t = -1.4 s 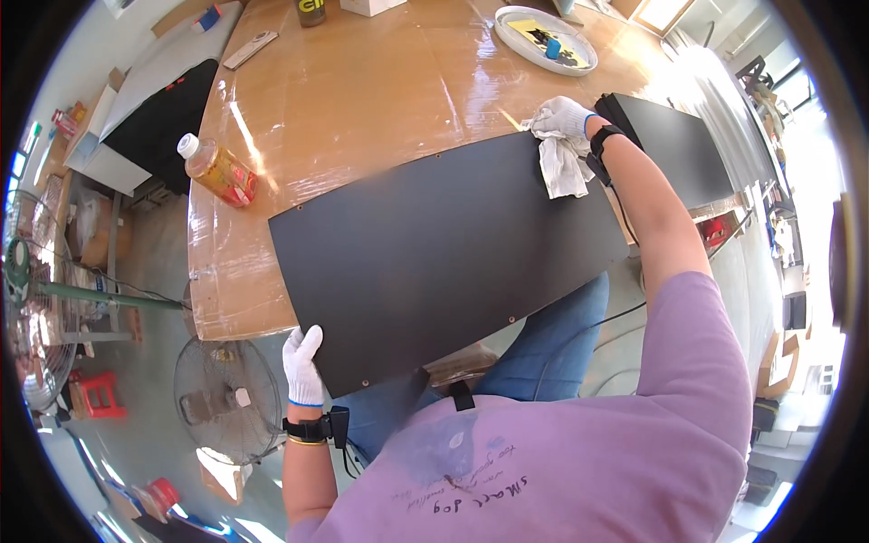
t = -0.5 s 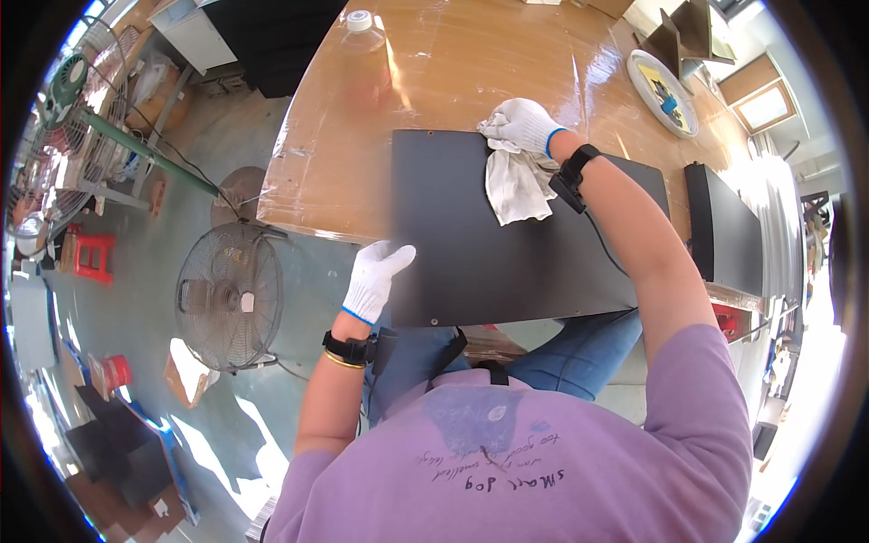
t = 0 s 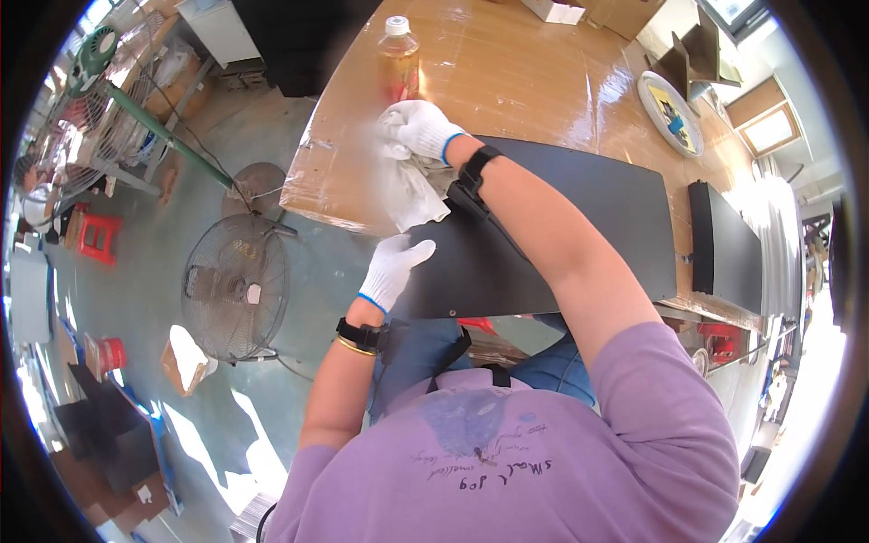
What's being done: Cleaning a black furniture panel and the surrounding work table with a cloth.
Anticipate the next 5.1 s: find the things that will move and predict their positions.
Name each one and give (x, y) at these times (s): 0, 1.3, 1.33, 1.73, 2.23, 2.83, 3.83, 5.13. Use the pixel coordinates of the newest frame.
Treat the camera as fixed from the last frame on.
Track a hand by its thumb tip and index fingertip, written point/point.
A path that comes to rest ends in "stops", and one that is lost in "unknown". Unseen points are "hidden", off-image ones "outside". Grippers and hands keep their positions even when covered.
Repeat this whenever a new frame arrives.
white cleaning cloth: (411, 183) (472, 245) (472, 243) (483, 249) (465, 203) (444, 139) (481, 330) (488, 331)
black furniture panel: (546, 228) (559, 225) (559, 225) (559, 225) (559, 225) (543, 221) (538, 219) (561, 212)
left hand: (428, 242)/(430, 240) (425, 185)/(425, 168) (432, 188)/(434, 171) (441, 208)/(457, 193) (368, 226)/(382, 199) (399, 281)/(450, 279) (393, 255)/(439, 266) (453, 271)/(456, 279)
right hand: (387, 125)/(388, 126) (474, 216)/(468, 203) (469, 222)/(465, 207) (480, 239)/(504, 180) (444, 175)/(445, 155) (427, 149)/(416, 139) (483, 329)/(465, 297) (493, 334)/(479, 318)

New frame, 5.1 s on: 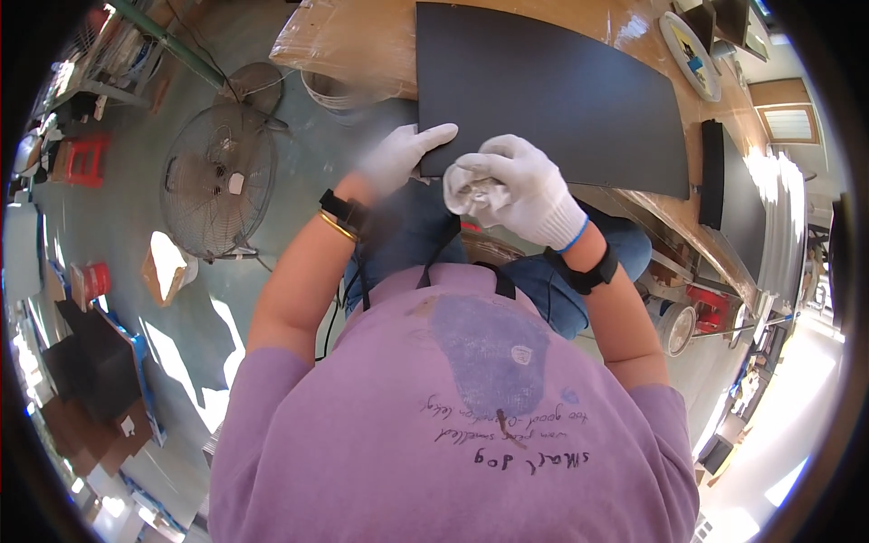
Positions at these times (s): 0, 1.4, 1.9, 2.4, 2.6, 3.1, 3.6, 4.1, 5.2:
white cleaning cloth: (475, 193) (661, 230) (642, 208) (525, 239) (579, 231) (692, 204) (664, 175) (650, 83) (645, 97)
black furniture panel: (559, 100) (558, 122) (556, 115) (560, 120) (559, 120) (564, 119) (573, 115) (579, 106) (567, 95)
left hand: (439, 135)/(442, 149) (393, 115)/(391, 114) (409, 104)/(395, 96) (403, 103)/(389, 97) (378, 95)/(365, 91) (354, 68)/(347, 74) (397, 99)/(384, 99) (395, 115)/(388, 112) (399, 118)/(392, 114)
right hand: (480, 198)/(465, 175) (686, 219)/(688, 217) (658, 198)/(659, 203) (547, 208)/(544, 207) (602, 215)/(598, 206) (715, 223)/(720, 208) (666, 183)/(673, 186) (649, 86)/(654, 84) (649, 100)/(658, 94)

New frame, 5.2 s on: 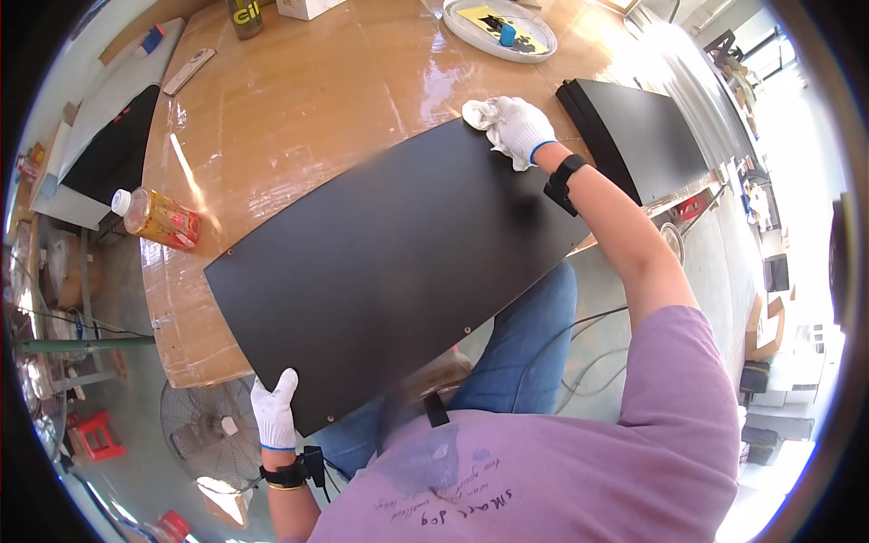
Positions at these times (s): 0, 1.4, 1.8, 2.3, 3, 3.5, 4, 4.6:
white cleaning cloth: (492, 126) (391, 151) (364, 179) (358, 260) (372, 310) (337, 321) (479, 143) (241, 287)
black furniture panel: (394, 269) (379, 276) (396, 279) (396, 279) (396, 279) (396, 279) (366, 287) (373, 268)
left hand: (291, 369)/(285, 358) (293, 367)/(289, 356) (244, 363)/(244, 365) (374, 297)/(333, 266) (341, 299)/(351, 282) (312, 312)/(288, 304) (293, 373)/(288, 354) (304, 364)/(295, 341)
right hand: (497, 126)/(502, 110) (418, 182)/(400, 149) (367, 149)/(347, 158) (354, 253)/(356, 216) (373, 287)/(362, 253) (330, 310)/(319, 274) (464, 126)/(477, 112) (251, 294)/(226, 271)

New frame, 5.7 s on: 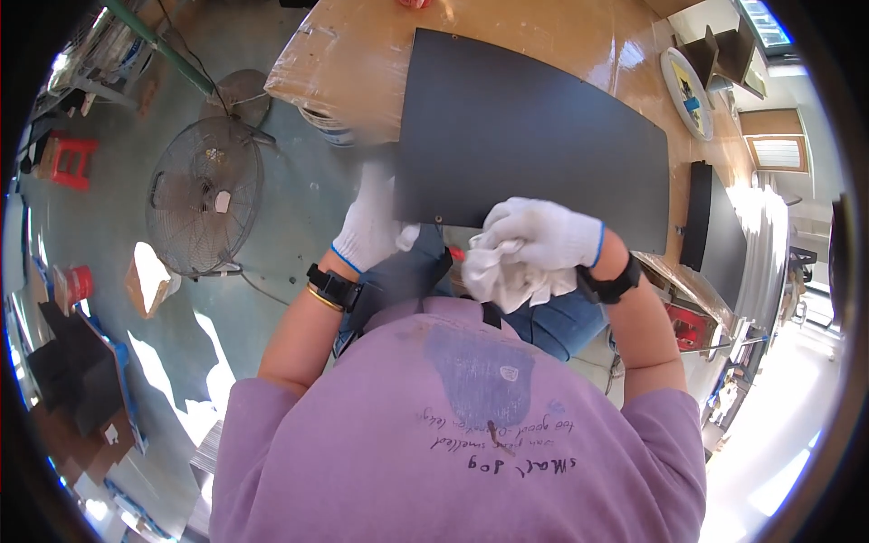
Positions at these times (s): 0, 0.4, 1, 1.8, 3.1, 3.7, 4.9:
white cleaning cloth: (508, 274) (564, 100) (631, 258) (469, 280) (494, 246) (499, 252) (503, 266)
black furniture panel: (546, 140) (550, 149) (558, 163) (570, 163) (546, 141) stops
left hand: (364, 162)/(423, 173) (375, 153)/(429, 183) (361, 145)/(419, 182) (384, 139)/(408, 152) (373, 148)/(403, 163) (383, 145)/(409, 154) (392, 148)/(411, 149)
right hand: (509, 247)/(493, 241) (551, 78)/(560, 69) (633, 259)/(635, 254) (485, 277)/(473, 269) (505, 234)/(499, 215) (514, 239)/(500, 217) (521, 254)/(511, 229)

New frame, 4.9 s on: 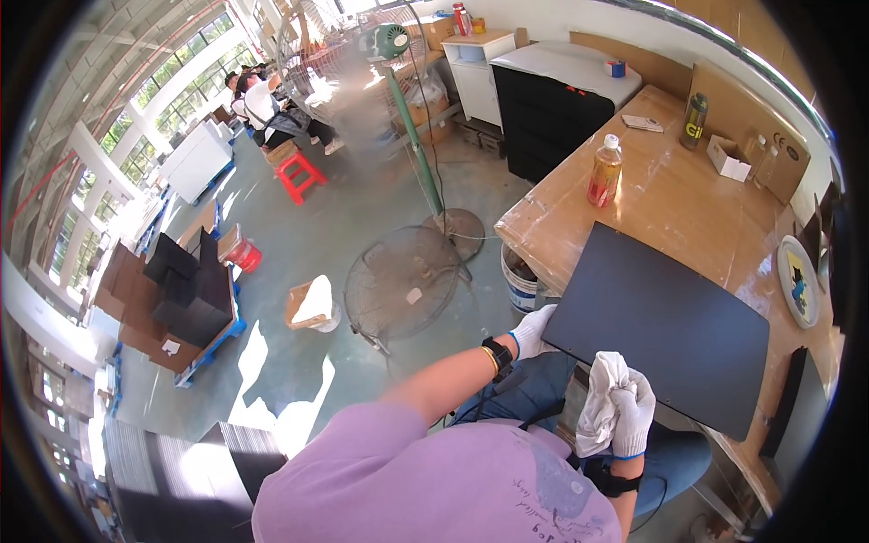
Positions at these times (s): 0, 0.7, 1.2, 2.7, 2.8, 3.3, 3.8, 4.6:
white cleaning cloth: (600, 400) (604, 401) (606, 397) (608, 401) (631, 411) (626, 412) (632, 385) (634, 361)
left hand: (556, 304)/(569, 311) (558, 301)/(569, 309) (554, 300)/(567, 307) (532, 296)/(545, 309) (548, 326)/(545, 319) (535, 293)/(552, 311) (527, 276)/(536, 301) (621, 365)/(632, 325)
right hand: (617, 392)/(616, 374) (624, 391)/(621, 370) (626, 388)/(623, 360) (629, 385)/(624, 362) (651, 397)/(650, 376) (642, 394)/(640, 379) (650, 367)/(646, 351) (656, 348)/(654, 330)

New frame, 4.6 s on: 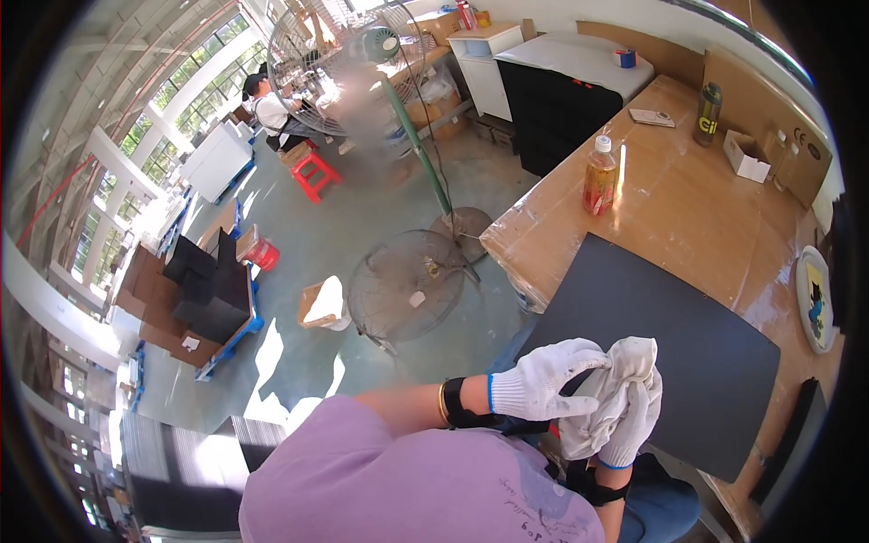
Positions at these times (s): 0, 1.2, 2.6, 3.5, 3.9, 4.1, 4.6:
white cleaning cloth: (611, 394) (616, 403) (611, 406) (617, 402) (610, 408) (597, 412) (617, 424)
left hand: (589, 402)/(606, 360) (592, 399)/(605, 369) (596, 387)/(599, 369) (604, 368)/(612, 364) (598, 372)/(607, 356) (607, 329)/(615, 342) (618, 356)/(622, 336)
right hand: (637, 383)/(639, 361) (649, 388)/(643, 369) (641, 397)/(650, 374) (657, 402)/(663, 380) (661, 407)/(660, 393) (629, 402)/(618, 396) (661, 402)/(647, 390)

